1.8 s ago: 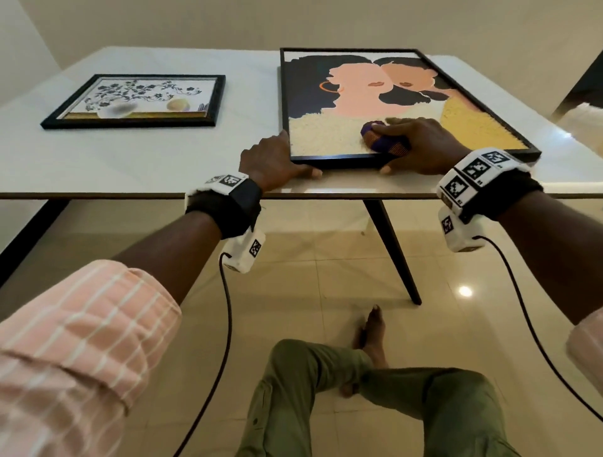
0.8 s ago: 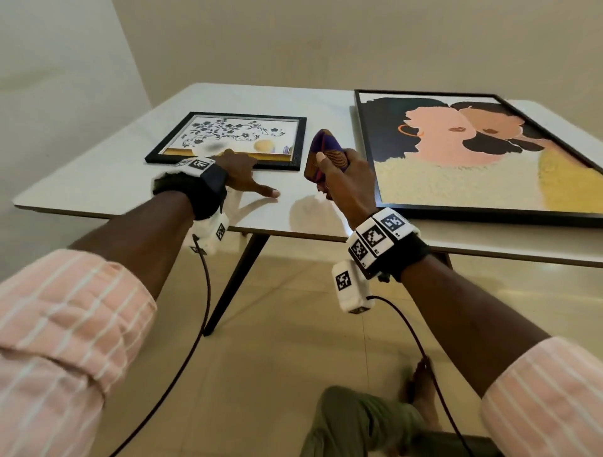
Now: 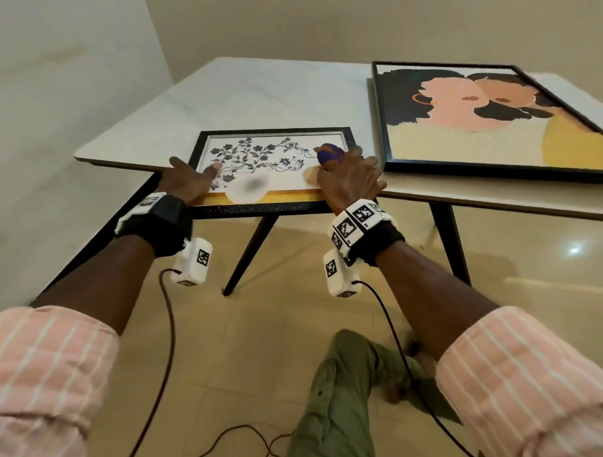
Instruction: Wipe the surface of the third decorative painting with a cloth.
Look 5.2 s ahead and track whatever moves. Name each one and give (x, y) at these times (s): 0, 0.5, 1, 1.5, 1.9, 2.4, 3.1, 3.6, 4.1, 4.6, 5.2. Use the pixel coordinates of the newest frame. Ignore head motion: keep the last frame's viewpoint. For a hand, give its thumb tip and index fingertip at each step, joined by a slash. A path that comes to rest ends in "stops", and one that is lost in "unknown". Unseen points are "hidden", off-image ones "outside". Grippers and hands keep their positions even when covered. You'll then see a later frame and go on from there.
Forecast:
small black-framed floral painting: (271, 168) (293, 247) (437, 383) (440, 384) (447, 381) (439, 377) (437, 377) (432, 377) (423, 375) (445, 384) (449, 385)
purple and orange patterned cloth: (329, 156) (386, 226) (531, 370) (529, 372) (391, 313) (397, 319) (430, 328) (442, 331) (439, 337) (464, 351) (402, 337)
left hand: (216, 163)/(172, 164) (195, 233)/(196, 255) (367, 342)/(357, 372) (387, 294)/(373, 317) (368, 305)/(362, 309) (362, 296)/(352, 300) (382, 304)/(352, 297) (375, 319)/(351, 294) (373, 316)/(344, 297) (387, 377)/(370, 342) (377, 414)/(366, 342)
right hand: (320, 167)/(350, 157) (366, 244)/(402, 229) (514, 384)/(549, 380) (523, 389)/(548, 385) (374, 345)/(386, 314) (396, 335)/(399, 306) (410, 339)/(416, 319) (429, 349)/(436, 326) (444, 351)/(442, 332) (433, 350)/(456, 332) (395, 356)/(401, 327)

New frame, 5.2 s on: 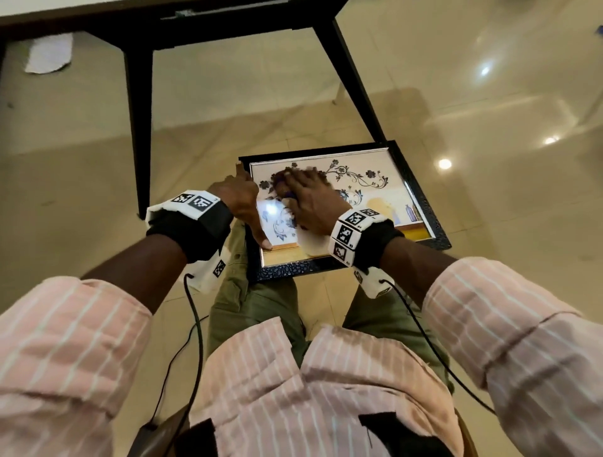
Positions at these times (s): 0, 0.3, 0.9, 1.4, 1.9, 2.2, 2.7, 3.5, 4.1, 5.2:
purple and orange patterned cloth: (290, 180) (315, 179) (374, 179) (283, 194) (300, 200) (312, 201) (383, 188) (288, 255) (358, 204) (320, 155)
left hand: (271, 252)/(260, 199) (264, 243)/(249, 202) (279, 249)/(264, 192) (268, 248)/(250, 207) (278, 265)/(271, 213) (279, 265)/(269, 216) (282, 270)/(270, 213) (272, 283)/(266, 192) (305, 280)/(309, 193) (237, 141)/(251, 165)
right hand: (286, 199)/(289, 171) (315, 196)/(313, 174) (364, 187)/(372, 169) (266, 229)/(263, 197) (293, 220)/(297, 194) (314, 220)/(312, 198) (379, 205)/(394, 185) (290, 271)/(276, 250) (355, 224)/(352, 203) (321, 145)/(318, 162)

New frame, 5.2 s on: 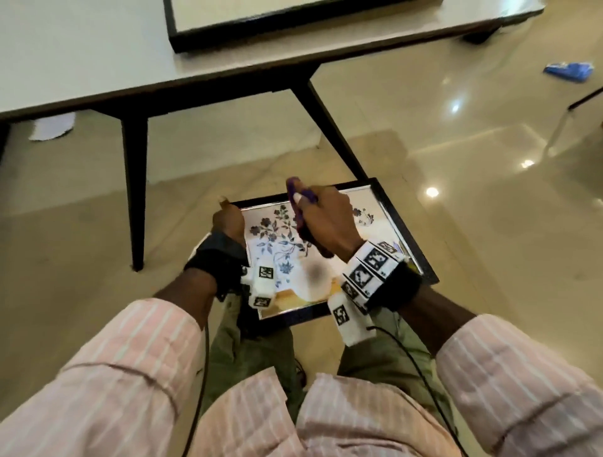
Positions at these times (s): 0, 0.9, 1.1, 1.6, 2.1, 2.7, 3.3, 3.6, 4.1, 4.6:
small black-framed floral painting: (320, 251) (329, 235) (328, 235) (312, 238) (317, 233) (308, 235) (306, 239) stops
purple and orange patterned cloth: (300, 205) (270, 179) (235, 183) (276, 175) (313, 164) (314, 161) (358, 153) (377, 143) (378, 168) (387, 186)
left hand: (224, 195)/(239, 215) (183, 157)/(239, 190) (178, 158)/(230, 190) (162, 167)/(209, 201) (204, 177)/(209, 183) (261, 128)/(251, 141) (277, 139)/(263, 178) (287, 136)/(268, 177) (342, 203)/(309, 159) (344, 215)/(315, 165)
right hand: (299, 197)/(298, 212) (236, 160)/(274, 163) (209, 164)/(251, 167) (250, 167)/(274, 152) (291, 145)/(318, 144) (294, 138)/(322, 150) (335, 126)/(361, 140) (381, 109)/(396, 131) (370, 147)/(383, 163) (380, 161)/(382, 183)

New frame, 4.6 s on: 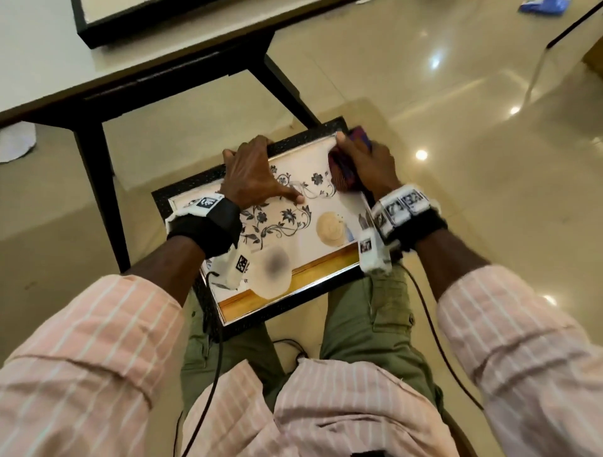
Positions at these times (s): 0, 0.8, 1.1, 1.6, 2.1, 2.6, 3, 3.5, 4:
small black-framed floral painting: (276, 229) (278, 232) (276, 229) (281, 232) (277, 228) (276, 217) (279, 208) (273, 211) (264, 198)
purple and orange patterned cloth: (348, 160) (356, 195) (347, 183) (366, 216) (379, 222) (372, 204) (358, 164) (339, 188) (336, 212)
left hand: (306, 197)/(270, 149) (304, 199)/(272, 156) (301, 195)/(269, 154) (305, 197)/(275, 161) (302, 189)/(272, 164) (287, 178)/(255, 183) (261, 164)/(243, 173) (250, 168)/(231, 180) (235, 157)/(222, 169)
right hand: (335, 134)/(343, 157) (337, 176)/(350, 189) (333, 167)/(350, 168) (347, 196)/(362, 203) (351, 204)/(368, 216) (364, 171)/(372, 193) (349, 134)/(360, 150) (329, 156)/(338, 173) (312, 208)/(331, 201)

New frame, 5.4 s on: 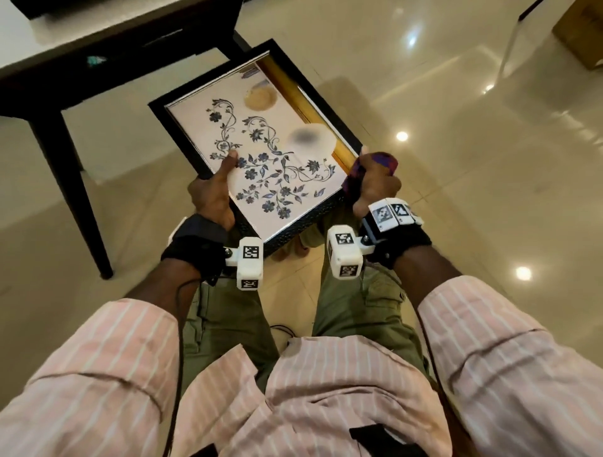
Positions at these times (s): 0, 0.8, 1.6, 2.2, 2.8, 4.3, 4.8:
small black-framed floral painting: (264, 149) (262, 134) (248, 131) (286, 198) (291, 193) (266, 199) (257, 209)
purple and orange patterned cloth: (371, 172) (352, 173) (296, 257) (267, 78) (275, 32) (227, 113) (287, 99)
left hand: (242, 154)/(235, 167) (235, 138)/(223, 165) (225, 128)/(214, 160) (278, 168)/(273, 131) (142, 120)/(189, 159) (98, 136)/(131, 157) (190, 70)/(206, 130)
right hand: (360, 148)/(370, 170) (345, 153)/(341, 165) (273, 250)/(279, 260) (238, 97)/(261, 76) (241, 51)/(274, 33) (235, 139)/(243, 113) (293, 128)/(293, 105)

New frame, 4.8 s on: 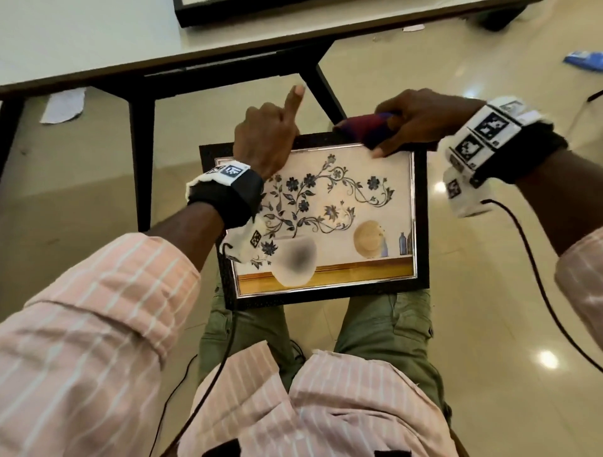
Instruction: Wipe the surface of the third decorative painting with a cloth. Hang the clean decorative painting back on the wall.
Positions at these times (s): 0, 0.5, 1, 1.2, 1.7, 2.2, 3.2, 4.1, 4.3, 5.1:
small black-framed floral painting: (318, 219) (324, 218) (323, 221) (322, 221) (333, 210) (350, 193) (352, 189) (345, 146) (336, 152) (303, 147)
purple and orange patterned cloth: (371, 129) (382, 130) (420, 115) (448, 122) (450, 99) outside outside outside outside hidden
left hand: (301, 90)/(291, 141) (338, 171)/(303, 147) (343, 172)/(308, 149) (339, 169)/(303, 149) (345, 137)/(310, 147) (361, 109)/(323, 134) (362, 112)/(327, 134) (287, 123)/(244, 129) (256, 151)/(251, 179) (240, 148)/(234, 178)
right hand: (371, 154)/(374, 135) (378, 156)/(381, 142) (404, 128)/(406, 131) (436, 115)/(442, 127) (470, 76)/(449, 101) outside outside (429, 115)/(431, 146) (416, 114)/(428, 135) (365, 138)/(374, 155)

